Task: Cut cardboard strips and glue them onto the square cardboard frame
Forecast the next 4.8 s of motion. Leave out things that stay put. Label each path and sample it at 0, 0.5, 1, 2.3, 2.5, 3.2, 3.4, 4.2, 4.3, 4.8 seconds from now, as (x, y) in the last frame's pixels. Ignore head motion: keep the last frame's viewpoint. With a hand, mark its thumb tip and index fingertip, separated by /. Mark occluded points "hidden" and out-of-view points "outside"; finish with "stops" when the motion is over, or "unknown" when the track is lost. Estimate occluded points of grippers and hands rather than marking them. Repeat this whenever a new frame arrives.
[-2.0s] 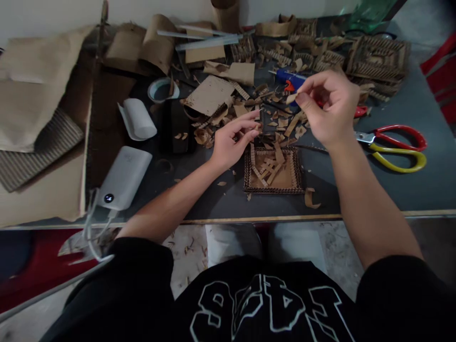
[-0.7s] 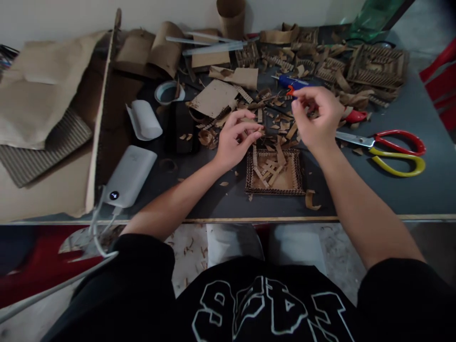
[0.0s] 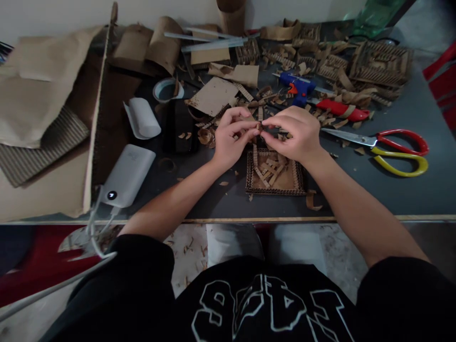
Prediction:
small folded cardboard piece: (260, 126) (260, 129) (259, 128) (258, 126) (259, 126) (257, 125) (253, 126) (252, 125) (250, 123) (257, 125)
left hand: (258, 134)/(258, 125) (259, 138)/(259, 124) (259, 137)/(258, 124) (255, 132)/(256, 120) (255, 131)/(256, 119) (254, 126)/(255, 119) (252, 123)/(251, 117) (249, 121)/(247, 115) (246, 121)/(245, 113) (255, 128)/(254, 120)
right hand: (259, 134)/(257, 125) (260, 132)/(256, 134) (259, 133)/(255, 134) (264, 126)/(263, 130) (265, 123)/(264, 121) (264, 123)/(266, 130) (263, 124)/(267, 131) (272, 116)/(272, 126) (279, 110)/(277, 120) (263, 128)/(260, 126)

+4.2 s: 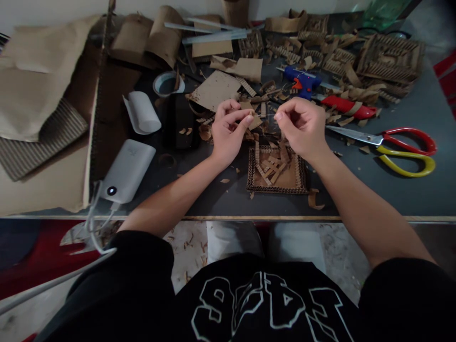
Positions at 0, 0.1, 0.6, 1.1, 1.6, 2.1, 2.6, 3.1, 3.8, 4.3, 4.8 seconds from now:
small folded cardboard piece: (254, 121) (253, 119) (260, 121) (262, 123) stops
left hand: (251, 117)/(250, 111) (249, 116)/(248, 109) (258, 124)/(257, 116) (260, 132)/(259, 119) (262, 137)/(261, 120) (261, 133)/(263, 120) (261, 131)/(263, 119) (259, 131)/(258, 117) (260, 133)/(260, 119) (262, 133)/(263, 121) (259, 131)/(260, 119)
right hand: (277, 111)/(276, 122) (284, 105)/(280, 116) (266, 125)/(263, 122) (263, 130)/(262, 124) (265, 129)/(263, 129) (266, 127)/(268, 131) (264, 123)/(269, 129) (264, 127)/(261, 123) (260, 128)/(262, 129) (258, 128)/(268, 131) (284, 106)/(276, 113)

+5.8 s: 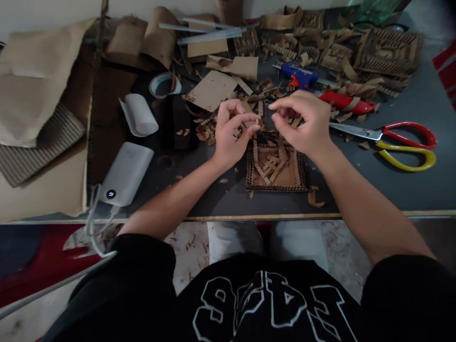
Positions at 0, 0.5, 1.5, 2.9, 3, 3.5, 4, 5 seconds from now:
blue hot glue gun: (299, 76) (299, 76) (299, 76) (299, 76) (299, 76) (299, 76) (299, 76) (297, 43)
left hand: (257, 129)/(255, 117) (254, 122)/(259, 118) (261, 123)/(262, 121) (266, 131)/(266, 129) (266, 130)/(266, 128) (265, 130)/(265, 126) (267, 133)/(267, 129) (261, 125)/(261, 122)
right hand: (273, 113)/(267, 113) (262, 124)/(265, 129) (284, 109)/(300, 93) (282, 84)/(303, 71) (281, 80)/(300, 68) (264, 117)/(259, 115) (286, 85)/(281, 98) (290, 52)/(300, 59)

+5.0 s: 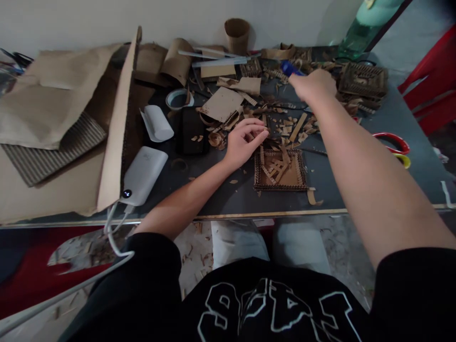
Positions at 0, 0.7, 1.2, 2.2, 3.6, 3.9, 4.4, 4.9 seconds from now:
blue hot glue gun: (293, 71) (302, 70) (295, 98) (288, 102) (278, 108) stops
left hand: (268, 133)/(266, 131) (260, 125)/(259, 122) (260, 127)/(258, 121) (257, 127)/(256, 121) (264, 131)/(265, 123) (265, 132)/(267, 126) (267, 132)/(269, 130) (269, 136)/(268, 135)
right hand: (287, 77)/(296, 82) (288, 91)/(297, 89) (284, 112)/(290, 101) (281, 113)/(285, 100) (279, 161)/(288, 168) (276, 131)/(290, 135) (276, 136)/(276, 132) (270, 136)/(285, 143)

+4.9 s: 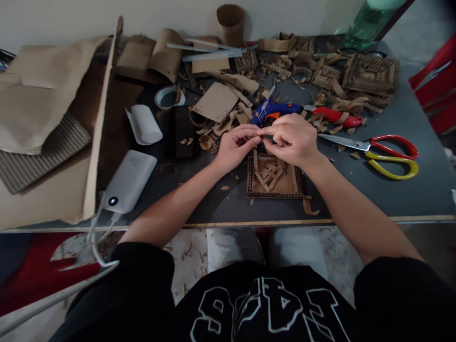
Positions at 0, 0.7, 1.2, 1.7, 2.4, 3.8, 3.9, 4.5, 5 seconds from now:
small folded cardboard piece: (260, 136) (261, 139) (261, 136) (262, 137) (258, 132) (260, 140) (260, 140) (263, 146) (263, 141)
left hand: (262, 140)/(262, 137) (264, 142)/(262, 143) (264, 140)/(263, 139) (263, 141)/(262, 142) (257, 134)/(260, 132) (263, 143)/(262, 141) (263, 143)/(263, 142) (267, 152)/(264, 148) (264, 146)/(266, 140)
right hand: (263, 139)/(280, 147) (266, 139)/(281, 147) (268, 137)/(285, 143) (268, 140)/(279, 143) (274, 123)/(275, 117) (261, 140)/(255, 141) (262, 140)/(257, 142) (264, 145)/(262, 150) (265, 136)/(261, 141)

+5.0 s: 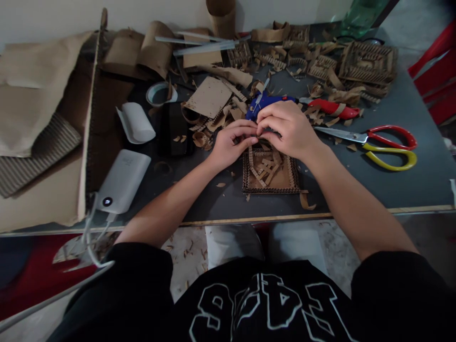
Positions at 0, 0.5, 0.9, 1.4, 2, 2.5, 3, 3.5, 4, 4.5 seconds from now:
small folded cardboard piece: (257, 136) (256, 135) (254, 136) (257, 137) (255, 134) (256, 136) (254, 131) (259, 154) (272, 133) (269, 128)
left hand: (259, 141)/(261, 135) (257, 139)/(257, 135) (256, 140)/(255, 135) (258, 143)/(258, 136) (254, 140)/(254, 134) (255, 140)/(255, 135) (253, 134)/(252, 133) (241, 119)/(239, 136) (238, 120)/(241, 118) (234, 121)/(239, 118)
right hand: (260, 131)/(256, 136) (257, 132)/(253, 135) (254, 135)/(247, 137) (257, 137)/(252, 138) (254, 135)/(247, 133) (254, 137)/(249, 138) (255, 135)/(255, 132) (259, 153)/(259, 157) (276, 126)/(274, 140) (275, 121)/(274, 138)

